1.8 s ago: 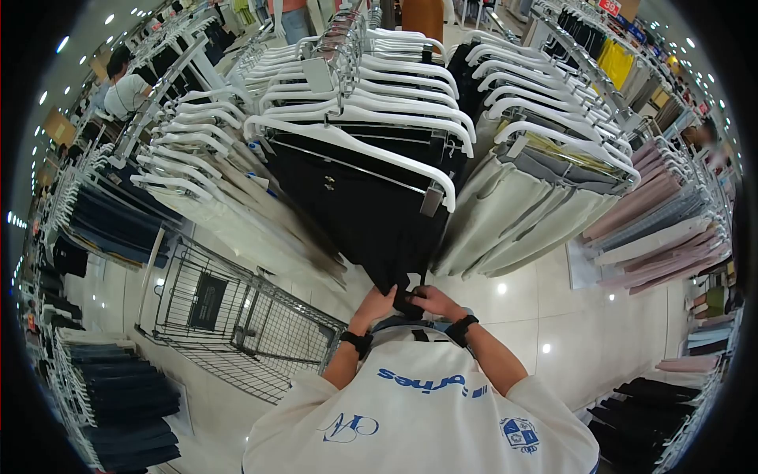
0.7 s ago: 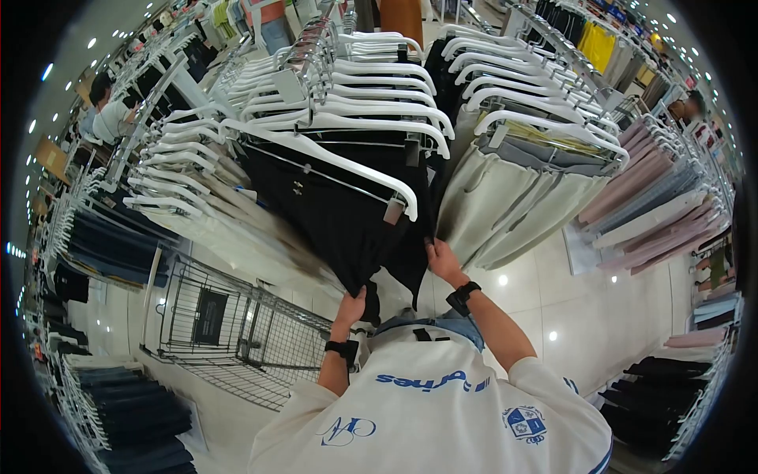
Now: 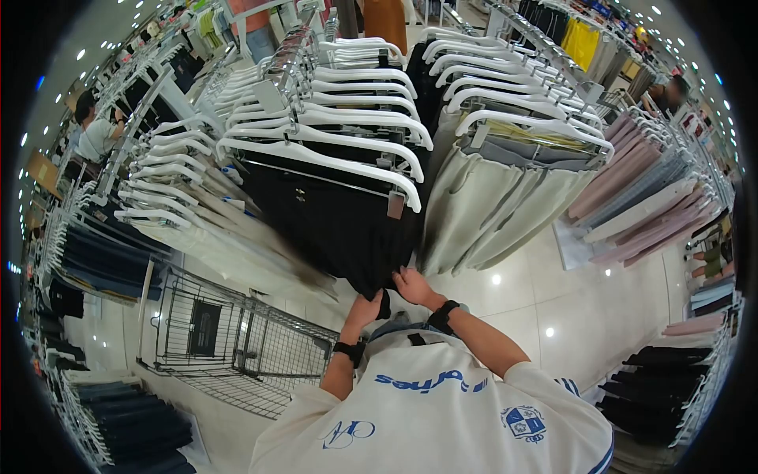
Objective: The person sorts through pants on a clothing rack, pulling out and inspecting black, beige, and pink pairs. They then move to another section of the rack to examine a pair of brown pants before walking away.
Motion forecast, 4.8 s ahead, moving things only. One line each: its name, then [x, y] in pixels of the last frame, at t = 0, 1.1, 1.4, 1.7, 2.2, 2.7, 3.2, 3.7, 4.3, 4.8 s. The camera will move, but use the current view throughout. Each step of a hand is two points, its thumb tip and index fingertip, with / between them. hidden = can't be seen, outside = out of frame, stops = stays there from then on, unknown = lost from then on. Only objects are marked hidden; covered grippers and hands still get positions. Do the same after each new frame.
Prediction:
black pants with gold emblem on hanger: [338, 225] [348, 225] [351, 229] [349, 228] [347, 224] [337, 222] [337, 224] [341, 233] [335, 245] [332, 244]
second black pants on hanger: [385, 168] [384, 181] [391, 184] [395, 188] [388, 184] [378, 168] [364, 166] [350, 183] [337, 196] [347, 203]
third black pants on hanger: [391, 140] [391, 140] [391, 140] [391, 140] [391, 140] [391, 140] [391, 140] [391, 140] [410, 181] [401, 190]
left hand: [379, 289]/[375, 283] [391, 274]/[389, 272] [391, 274]/[390, 268] [391, 270]/[390, 269] [392, 276]/[388, 276] [387, 282]/[385, 275] [395, 280]/[391, 275] [395, 286]/[387, 276] [388, 295]/[380, 285] [381, 299]/[374, 291]
right hand: [393, 272]/[398, 277] [387, 277]/[392, 280] [387, 277]/[390, 282] [386, 276]/[391, 283] [385, 279]/[386, 275] [384, 284]/[387, 281] [397, 282]/[398, 277] [434, 245]/[429, 240] [410, 227]/[404, 221] [400, 229]/[398, 224]

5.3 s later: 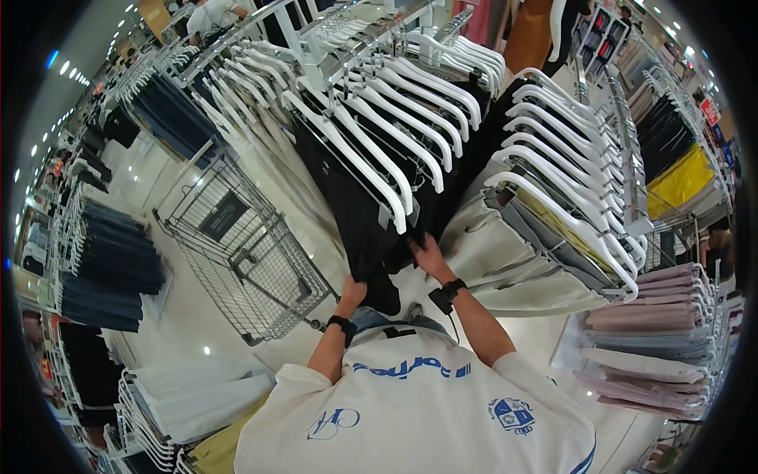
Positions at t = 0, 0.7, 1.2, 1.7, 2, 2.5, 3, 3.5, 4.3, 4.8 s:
black pants with gold emblem on hanger: [353, 213] [356, 204] [354, 198] [358, 197] [362, 199] [363, 201] [364, 200] [359, 200] [360, 198] [353, 193]
second black pants on hanger: [387, 190] [399, 186] [395, 189] [405, 193] [413, 193] hidden hidden hidden hidden hidden
third black pants on hanger: [420, 207] [422, 212] [408, 185] [412, 181] [425, 183] [430, 183] [428, 175] [420, 172] [413, 172] [408, 177]
left hand: [363, 278]/[362, 269] [372, 268]/[374, 259] [377, 262]/[380, 249] [366, 260]/[369, 251] [365, 256]/[369, 246] [364, 255]/[369, 248] [363, 257]/[367, 252] [365, 259]/[366, 253] [378, 264]/[374, 259] [378, 253]/[375, 235]
right hand: [408, 240]/[407, 235] [406, 249]/[405, 244] [369, 261]/[368, 249] [362, 271]/[370, 269] [298, 290]/[313, 259] outside/[315, 471] [170, 466]/[207, 443] [396, 199]/[408, 153] [408, 222]/[403, 221] [418, 224]/[402, 212]

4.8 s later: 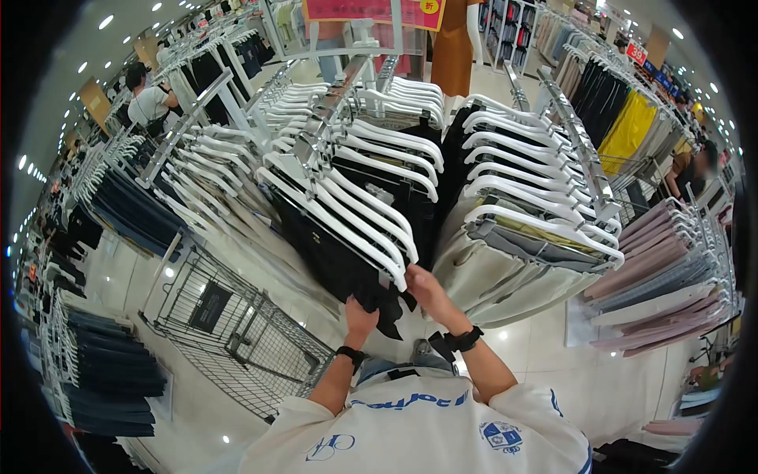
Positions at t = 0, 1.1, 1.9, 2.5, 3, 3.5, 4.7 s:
left hand: [378, 308]/[370, 292] [385, 315]/[381, 298] [362, 316]/[356, 303] [375, 302]/[366, 290] [365, 306]/[357, 293] [366, 309]/[355, 289] [367, 299]/[359, 285]
right hand: [415, 274]/[395, 267] [387, 293]/[388, 278] [413, 249]/[420, 231] [385, 287]/[375, 280] [417, 246]/[415, 239] [398, 258]/[390, 262] [390, 260]/[384, 257]

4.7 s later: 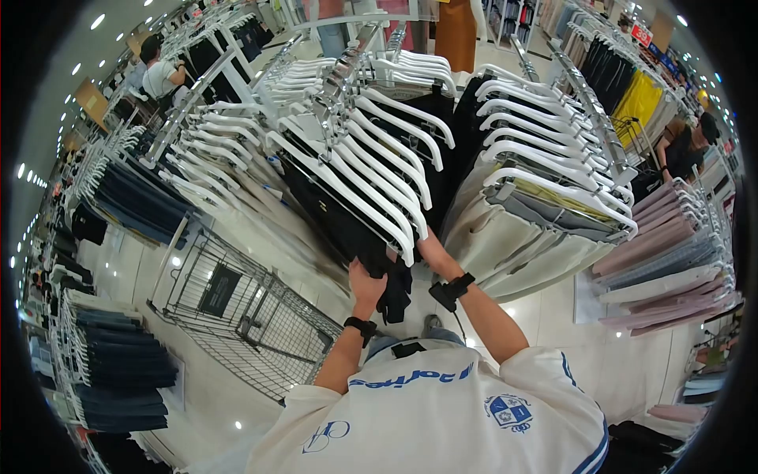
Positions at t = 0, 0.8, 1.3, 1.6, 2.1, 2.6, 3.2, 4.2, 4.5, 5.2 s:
black pants with gold emblem on hanger: [348, 230] [358, 230] [355, 227] [356, 225] [361, 226] [365, 226] [366, 226] [356, 235] [371, 237] [371, 237]
left hand: [383, 271]/[374, 257] [386, 273]/[376, 256] [386, 274]/[377, 258] [387, 275]/[377, 257] [389, 274]/[377, 252] [389, 282]/[378, 262] [385, 284]/[378, 265] [353, 321]/[339, 308] [351, 362]/[340, 346] [376, 326]/[379, 325]
right hand: [407, 229]/[400, 227] [425, 247]/[423, 243] [440, 163]/[442, 156] [409, 121]/[413, 107] [400, 115]/[400, 101] [400, 123]/[396, 117] [373, 204]/[366, 193] [401, 262]/[394, 264] [422, 296]/[419, 295] [485, 380]/[486, 382]

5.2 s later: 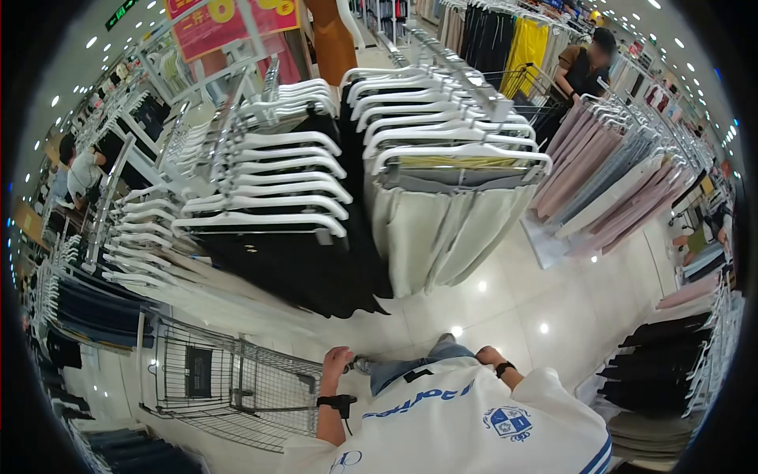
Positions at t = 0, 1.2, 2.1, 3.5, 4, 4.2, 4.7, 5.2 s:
left hand: [344, 349]/[347, 347] [544, 224]/[540, 229] [514, 138]/[510, 140] [376, 78]/[373, 82] [334, 76]/[332, 80] [310, 83]/[309, 88] [251, 103]/[248, 107] [234, 132]/[236, 142]
right hand: [473, 356]/[476, 357] [561, 272]/[558, 276] [538, 168]/[538, 174] [390, 98]/[391, 102] [340, 94]/[341, 98] [315, 103]/[315, 107] [266, 115]/[267, 118] [226, 142]/[227, 146]

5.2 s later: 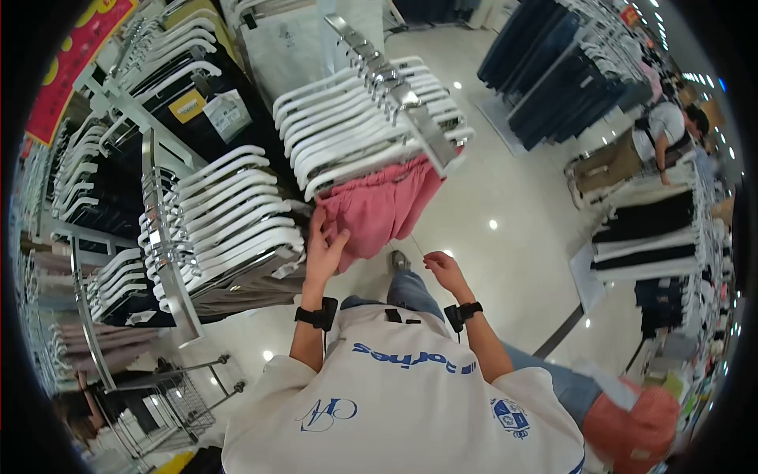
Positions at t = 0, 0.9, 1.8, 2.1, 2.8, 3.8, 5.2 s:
bright pink pants on hanger: [377, 207] [387, 211] [397, 218] [397, 222] [410, 218] [389, 228] [388, 227]
pale pink drawstring pants on hanger: hidden [389, 167] [389, 167] [389, 167] [389, 167] [412, 173] [400, 195]
left hand: [345, 233]/[321, 206] [366, 222]/[356, 216] [395, 236]/[392, 234] [387, 216]/[374, 220] [472, 200]/[466, 199] [462, 222]/[457, 228] [459, 213]/[448, 216]
right hand: [429, 262]/[426, 258] [466, 171]/[456, 157] [466, 160]/[456, 154] [476, 183]/[466, 176] [497, 215]/[482, 204] [459, 155]/[448, 141] [470, 150]/[456, 146]

